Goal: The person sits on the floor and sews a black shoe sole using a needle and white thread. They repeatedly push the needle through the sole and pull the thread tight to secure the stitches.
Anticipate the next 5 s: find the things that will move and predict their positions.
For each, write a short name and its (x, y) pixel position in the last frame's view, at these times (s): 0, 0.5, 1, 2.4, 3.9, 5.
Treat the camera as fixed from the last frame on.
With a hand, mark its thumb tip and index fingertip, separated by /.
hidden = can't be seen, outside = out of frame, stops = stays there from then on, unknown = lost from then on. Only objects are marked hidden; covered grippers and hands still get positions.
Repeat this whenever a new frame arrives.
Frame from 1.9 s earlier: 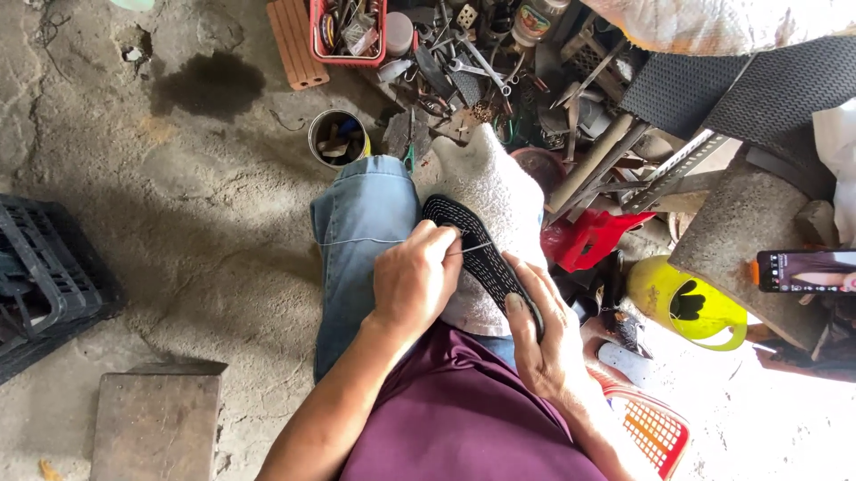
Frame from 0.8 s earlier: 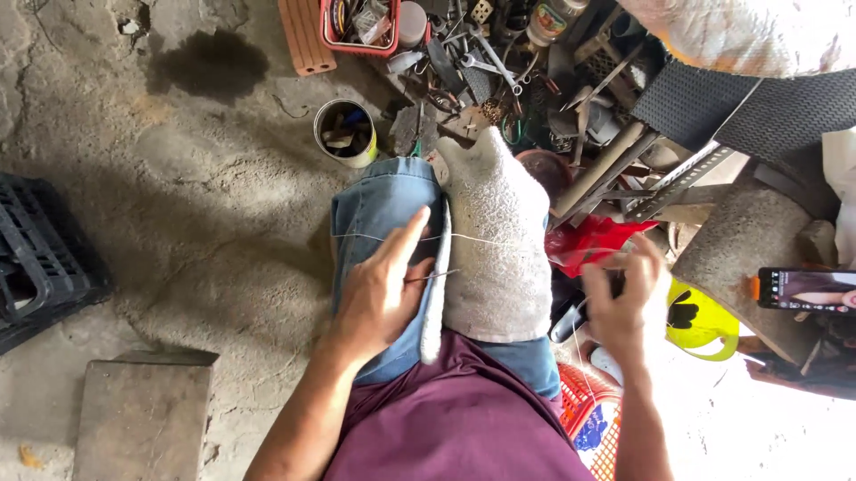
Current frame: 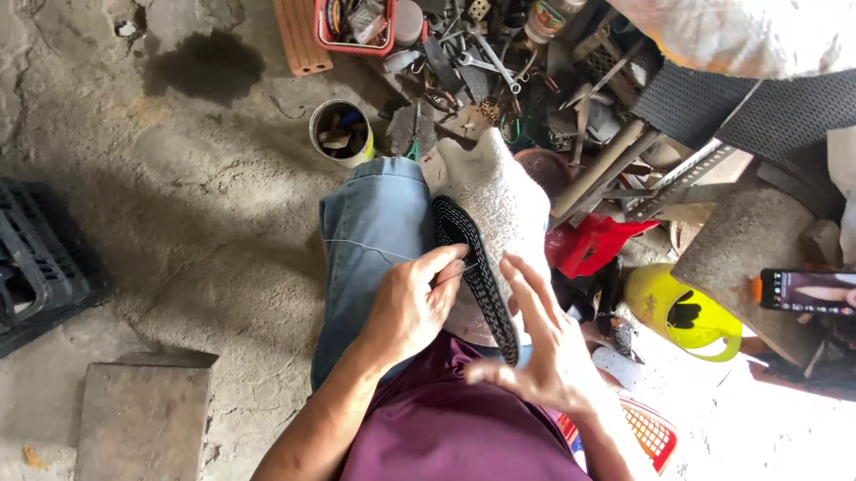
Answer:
black shoe sole with white stitching: (481, 277) (498, 268) (514, 257) (474, 280) (451, 281) (489, 272)
metal sewing needle (awl): (463, 270) (483, 292) (470, 244) (458, 245) (462, 238) (471, 263)
white thread: (377, 249) (382, 250) (384, 247) hidden (471, 240) (382, 246)
left hand: (453, 277)/(464, 248) (459, 284)/(476, 246) (440, 290)/(460, 250) (422, 269)/(451, 246) (444, 244)/(440, 248) (493, 298)/(446, 281)
right hand: (477, 378)/(505, 266) (517, 298)/(515, 314) (530, 267)/(523, 283) (480, 315)/(481, 267) (485, 259)/(478, 235) (497, 337)/(523, 257)

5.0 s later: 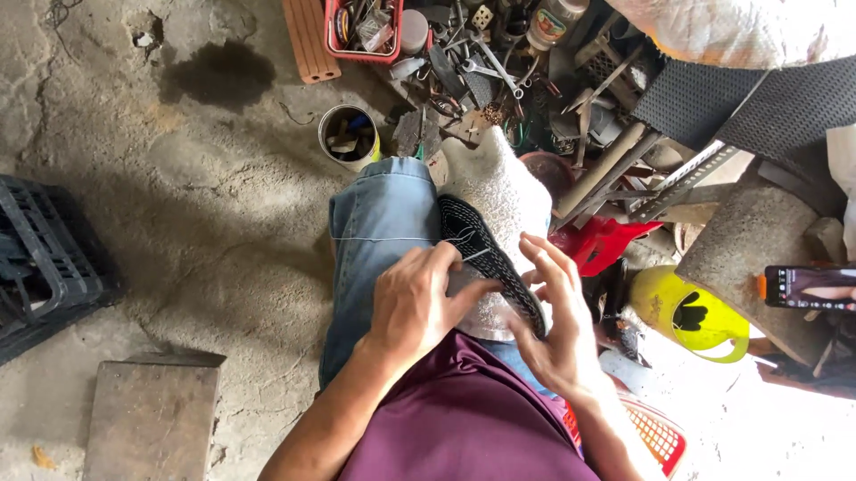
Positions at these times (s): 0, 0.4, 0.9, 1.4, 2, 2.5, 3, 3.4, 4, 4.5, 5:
black shoe sole with white stitching: (492, 263) (496, 262) (501, 256) (492, 254) (494, 266) (498, 261) (509, 250) (512, 247) (510, 250) (482, 265) (482, 259)
metal sewing needle (awl): (475, 255) (478, 241) (419, 287) (450, 284) (482, 282) (489, 279) (475, 243) (481, 239) (489, 236) (466, 243) (467, 235)
white thread: (388, 239) (383, 237) (446, 258) (421, 230) (394, 253) (389, 246) (377, 243) (384, 243) (386, 243) (370, 233) (362, 228)
left hand: (496, 289)/(450, 273) (461, 240)/(464, 227) (406, 313)/(407, 319) (373, 252)/(370, 227) (461, 269)/(472, 251) (471, 263)/(481, 244) (462, 262)/(474, 230) (449, 284)/(474, 250) (453, 278)/(482, 245) (431, 269)/(458, 243) (445, 251)/(463, 231)
right hand: (501, 323)/(525, 247) (512, 289)/(511, 249) (517, 285)/(513, 242) (512, 284)/(518, 301) (594, 274)/(585, 290) (503, 302)/(517, 261) (531, 277)/(529, 286) (533, 266)/(528, 269) (539, 276)/(537, 263) (487, 312)/(491, 256) (496, 359)/(502, 262)

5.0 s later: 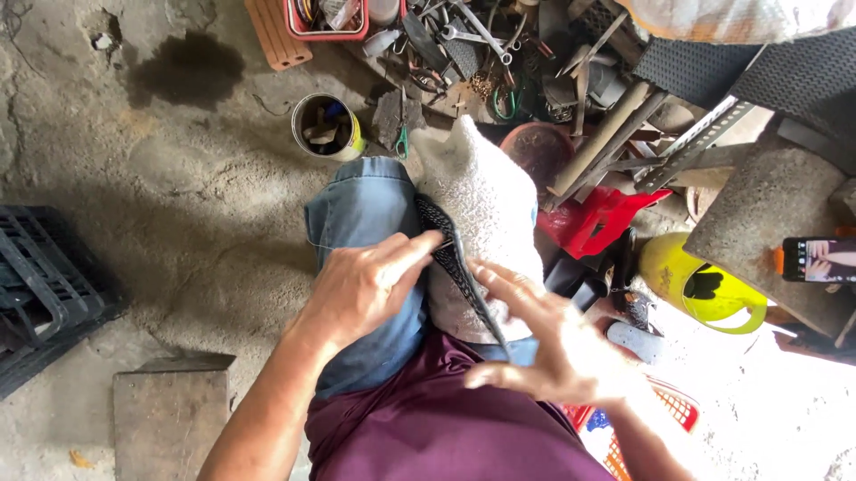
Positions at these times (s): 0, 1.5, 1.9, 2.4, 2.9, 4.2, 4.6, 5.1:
black shoe sole with white stitching: (460, 271) (435, 286) (426, 290) (446, 290) (455, 286) (472, 269) (475, 262) (476, 273)
metal sewing needle (awl): (444, 243) (435, 247) (393, 267) (406, 277) (441, 265) (412, 298) (438, 299) (466, 300)
white thread: (329, 247) (453, 252) (442, 258) (403, 268) (347, 260) (426, 269) (333, 270) (367, 264)
left hand: (422, 263)/(439, 239) (419, 255)/(420, 264) (397, 280)/(362, 288) (442, 315)/(388, 297) (450, 274)/(434, 264) (393, 327)/(395, 321) (232, 296)/(219, 287) (444, 286)/(453, 261)
right hand: (476, 383)/(480, 274) (462, 269)/(454, 242) (461, 278)/(456, 231) (530, 364)/(524, 359) (481, 325)/(476, 270) (501, 300)/(489, 279) (505, 291)/(518, 316) (503, 345)/(496, 289)

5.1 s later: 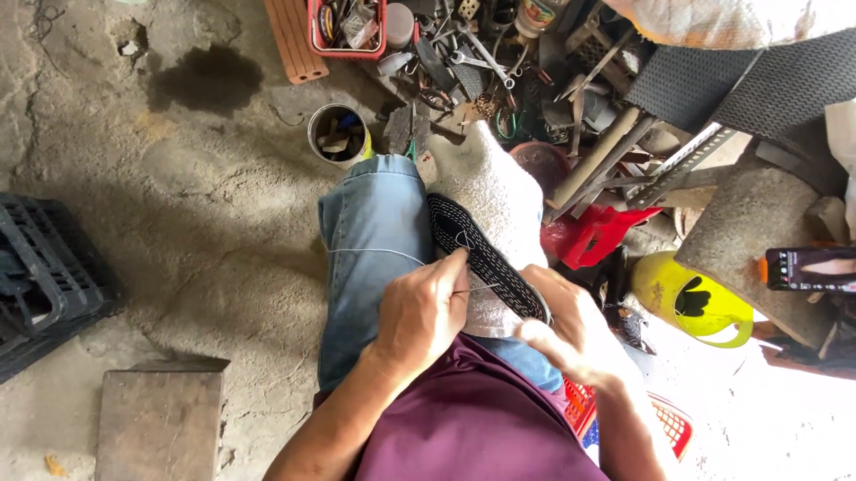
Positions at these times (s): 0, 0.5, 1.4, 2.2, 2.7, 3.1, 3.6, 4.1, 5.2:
black shoe sole with white stitching: (490, 261) (498, 261) (502, 244) (505, 241) (505, 240) (490, 251) (480, 265) (444, 275) (441, 277)
metal sewing needle (awl): (479, 289) (474, 271) (466, 238) (475, 234) (477, 234) (470, 237) hidden hidden (444, 243)
white thread: (385, 251) (388, 256) (366, 254) (370, 255) (371, 253) (363, 254) (419, 248) (468, 243) (464, 255)
left hand: (458, 275)/(467, 251) (462, 272)/(473, 250) (449, 270)/(462, 237) (447, 280)/(473, 241) (448, 278)/(474, 244) (438, 273)/(466, 246) (434, 267)/(466, 241) (418, 252)/(431, 253) (432, 249)/(435, 256)
right hand: (518, 323)/(508, 278) (620, 267)/(597, 269) (528, 259)/(525, 279) (534, 241)/(520, 272) (537, 240)/(520, 266) (496, 284)/(504, 267) (488, 294)/(488, 257) (547, 249)/(565, 247) (476, 272)/(474, 268)

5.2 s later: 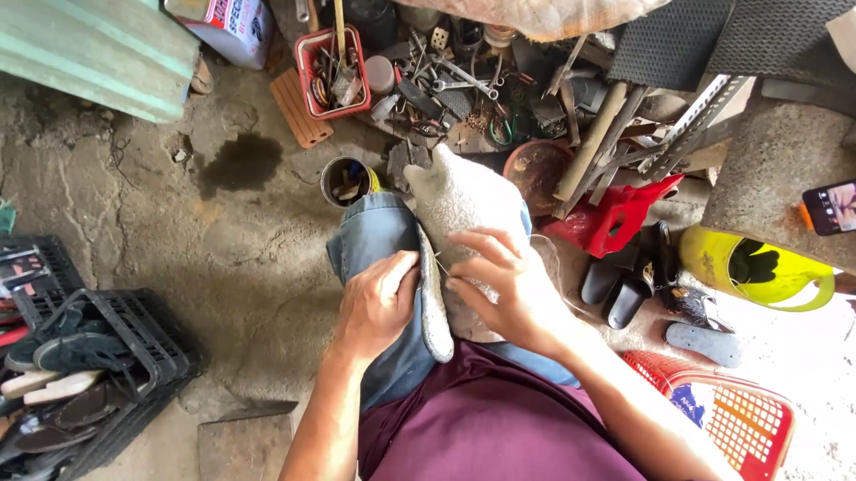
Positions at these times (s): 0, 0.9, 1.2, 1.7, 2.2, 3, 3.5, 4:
black shoe sole with white stitching: (431, 291) (416, 302) (439, 292) (465, 269) (461, 283) (475, 262) (476, 264) (469, 262)
metal sewing needle (awl): (428, 259) (358, 303) (387, 290) (440, 267) (445, 263) (452, 256) (458, 245) (146, 377)
white thread: (441, 267) (391, 288) (394, 288) (439, 259) (385, 288) (358, 293) (358, 294) (328, 312)
left hand: (417, 267)/(422, 273) (384, 316)/(343, 337) (431, 323)/(394, 313) (456, 284)/(438, 286) (460, 303)/(459, 309) (449, 263)/(450, 261) (456, 259)/(454, 259) (197, 362)/(206, 373)
right hand: (456, 280)/(453, 277) (467, 288)/(467, 279) (483, 320)/(475, 328) (489, 291)/(478, 261) (480, 296)/(466, 266) (506, 283)/(500, 267) stops

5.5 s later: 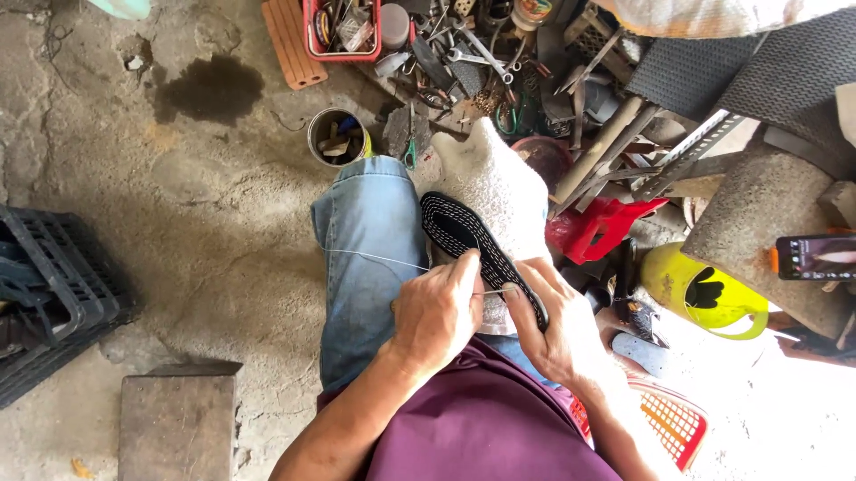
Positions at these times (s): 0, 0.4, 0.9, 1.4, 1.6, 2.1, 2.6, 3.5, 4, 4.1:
black shoe sole with white stitching: (486, 257) (499, 246) (500, 247) (498, 246) (487, 253) (477, 260) (455, 271) (448, 272) stops
metal sewing needle (awl): (488, 293) (469, 242) (482, 243) (482, 244) (470, 243) (458, 243) stops
white thread: (381, 258) (360, 255) (374, 254) (375, 254) (368, 254) (342, 248) (483, 247) (468, 241) (464, 245) (461, 249)
left hand: (471, 275)/(480, 256) (448, 272)/(463, 244) (454, 282)/(475, 254) (451, 282)/(476, 251) (437, 280)/(465, 251) (436, 267)/(466, 239) (419, 258)/(427, 262) (432, 248)/(433, 257) (434, 252)/(437, 255) (435, 255)/(439, 255)
right hand: (510, 290)/(507, 282) (542, 265)/(527, 276) (543, 262)/(525, 266) (531, 272)/(523, 265) (500, 294)/(508, 260) (485, 309)/(488, 260) (546, 252)/(559, 246) (479, 255)/(483, 234) (470, 262)/(466, 241) (467, 268)/(462, 243)

